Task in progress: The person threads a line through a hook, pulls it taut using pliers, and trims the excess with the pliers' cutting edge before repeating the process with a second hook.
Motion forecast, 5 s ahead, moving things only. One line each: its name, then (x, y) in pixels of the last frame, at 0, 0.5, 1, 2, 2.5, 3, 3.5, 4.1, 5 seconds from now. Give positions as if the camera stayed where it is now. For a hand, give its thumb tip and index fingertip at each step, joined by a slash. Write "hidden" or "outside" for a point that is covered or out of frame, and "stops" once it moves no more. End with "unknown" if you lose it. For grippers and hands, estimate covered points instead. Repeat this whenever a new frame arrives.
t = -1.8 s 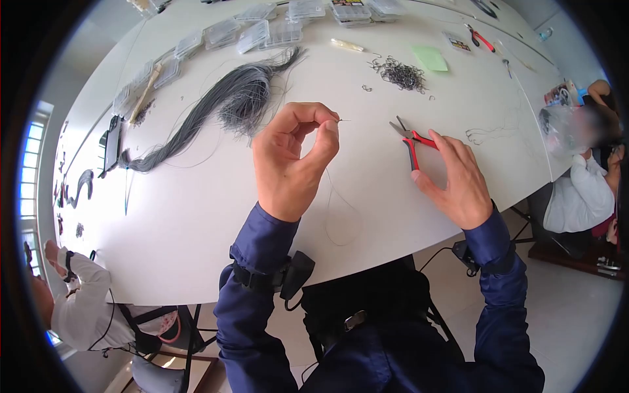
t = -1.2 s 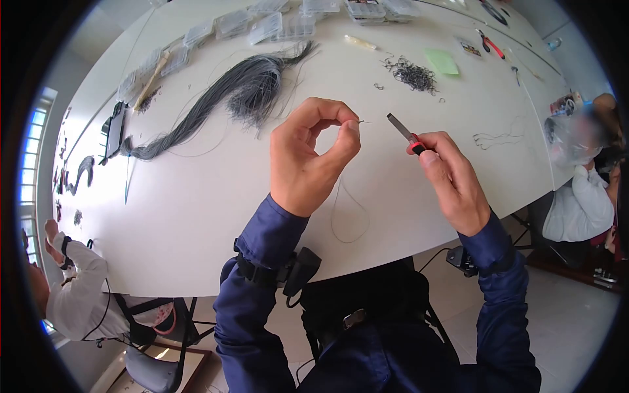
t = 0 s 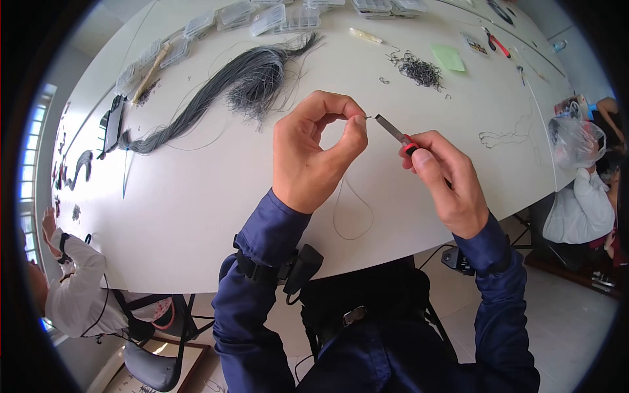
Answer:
red and black pliers: (409, 145) (413, 145) (410, 144) (410, 144) (413, 143) (409, 142) (423, 130) (523, 99) (565, 130)
small fishing hook: (368, 117) (369, 121) (366, 120) (368, 115) (373, 121) (375, 125) (369, 125) (375, 134) (375, 134)
thin strand of fishing line: (352, 204) (351, 206) (350, 205) (348, 204) (348, 203) (349, 205) (354, 193) (424, 107) (455, 115)
left hand: (360, 123)/(357, 116) (361, 127)/(360, 120) (359, 127)/(357, 120) (362, 117)/(360, 118) (363, 120)/(367, 123) (368, 119)/(369, 123) (363, 122)/(366, 127) (366, 129)/(369, 137) (367, 128)/(370, 136)
right hand: (415, 152)/(409, 152) (414, 153)/(415, 159) (411, 152)/(413, 158) (413, 151)/(412, 164) (416, 146)/(413, 166) (410, 147)/(411, 163) (426, 137)/(426, 151) (525, 102)/(515, 111) (565, 127)/(556, 133)

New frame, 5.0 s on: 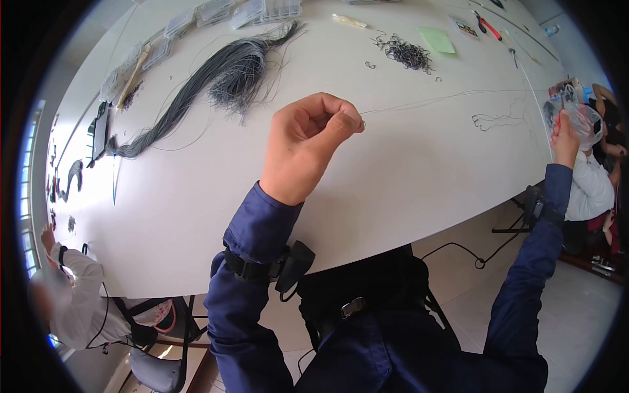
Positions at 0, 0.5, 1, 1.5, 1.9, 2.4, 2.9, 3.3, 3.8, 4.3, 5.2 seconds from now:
red and black pliers: (561, 113) (507, 93) (394, 77) (387, 75) (384, 75) (383, 68) (384, 68) (388, 71) (381, 166) (364, 159) (364, 159)
small fishing hook: (362, 120) (350, 103) (355, 109) (355, 104) (355, 106) (353, 103) (354, 105) (352, 108) (333, 94) (340, 97) (333, 97)
thin strand of fishing line: (447, 97) (398, 117) (361, 106) (358, 102) (360, 107) (360, 116) (362, 115) (361, 115) (375, 103) (354, 109) (336, 95)
left hand: (352, 114)/(356, 122) (328, 94)/(346, 111) (333, 103)/(351, 107) (338, 102)/(349, 106) (339, 104)/(350, 108) (337, 104)/(348, 110) (338, 106)/(349, 112) (336, 107)/(347, 113) (311, 96)/(327, 99) (323, 99)/(334, 102) (320, 98)/(329, 101)
right hand: (561, 109)/(552, 116) (523, 103)/(492, 91) (368, 110)/(371, 95) (367, 111)/(366, 92) (368, 109)/(368, 92) (368, 101)/(367, 82) (371, 101)/(368, 82) (372, 99)/(373, 86) (389, 182)/(383, 156) (365, 119)/(370, 112) (340, 101)/(342, 102)

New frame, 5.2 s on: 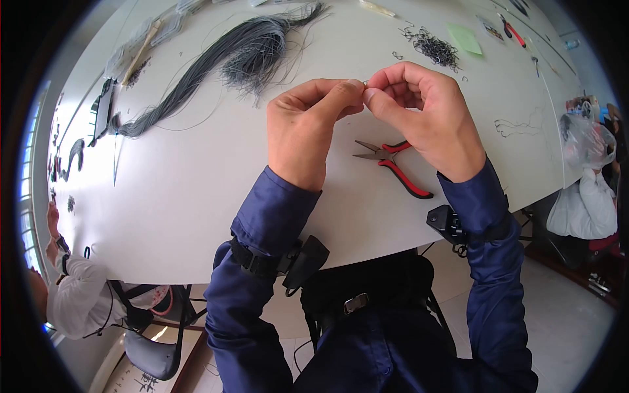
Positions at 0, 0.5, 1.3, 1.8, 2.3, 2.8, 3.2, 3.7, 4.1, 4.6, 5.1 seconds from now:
small fishing hook: (365, 85) (368, 86) (368, 91) (366, 87) (368, 87) (368, 88) (369, 91) (385, 108) (388, 114) (394, 106) (404, 102)
thin strand of fishing line: (368, 84) (376, 99) (372, 87) (369, 81) (376, 99) (376, 101) (383, 99) (394, 104) (410, 93) (419, 83) (412, 115)
left hand: (351, 85)/(360, 90) (351, 86)/(364, 88) (342, 86)/(361, 90) (342, 84)/(362, 90) (349, 86)/(365, 91) (358, 82)/(366, 92) (360, 81)/(363, 94) (378, 100)/(374, 107) (381, 110)/(377, 116) (391, 107)/(381, 109) (391, 106)/(389, 104)
right hand: (373, 91)/(372, 92) (380, 83)/(375, 84) (387, 102)/(385, 92) (382, 98)/(383, 89) (381, 85)/(386, 79) (380, 82)/(384, 76) (398, 88)/(391, 67) (400, 86)/(399, 93) (422, 64)/(418, 70) (438, 82)/(431, 70) (413, 100)/(406, 98)

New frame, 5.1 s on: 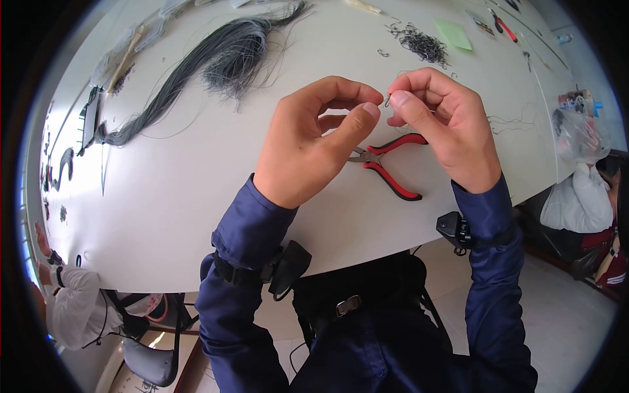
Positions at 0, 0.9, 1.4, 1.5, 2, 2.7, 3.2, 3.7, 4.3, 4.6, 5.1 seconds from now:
small fishing hook: (387, 101) (378, 106) (376, 107) (376, 108) (373, 104) (370, 97) (370, 98) (365, 95) (373, 101) (358, 87) (372, 82)
thin strand of fishing line: (395, 114) (380, 111) (379, 107) (379, 107) (395, 76) (373, 98) (373, 99) (397, 72) (398, 72) (374, 88) (380, 73)
left hand: (372, 106)/(371, 104) (368, 110)/(366, 108) (363, 114)/(362, 106) (364, 114)/(363, 106) (360, 113)/(360, 105) (360, 102)/(354, 96) (356, 104)/(353, 97) (361, 109)/(356, 85) (364, 109)/(361, 100) (356, 91)/(351, 91) (344, 84)/(354, 70)
right hand: (396, 98)/(390, 97) (389, 101)/(382, 105) (389, 106)/(379, 108) (387, 106)/(377, 108) (384, 104)/(372, 106) (386, 100)/(372, 99) (388, 98)/(372, 97) (384, 98)/(370, 98) (385, 100)/(376, 104) (391, 85)/(390, 77) (382, 96)/(368, 103)

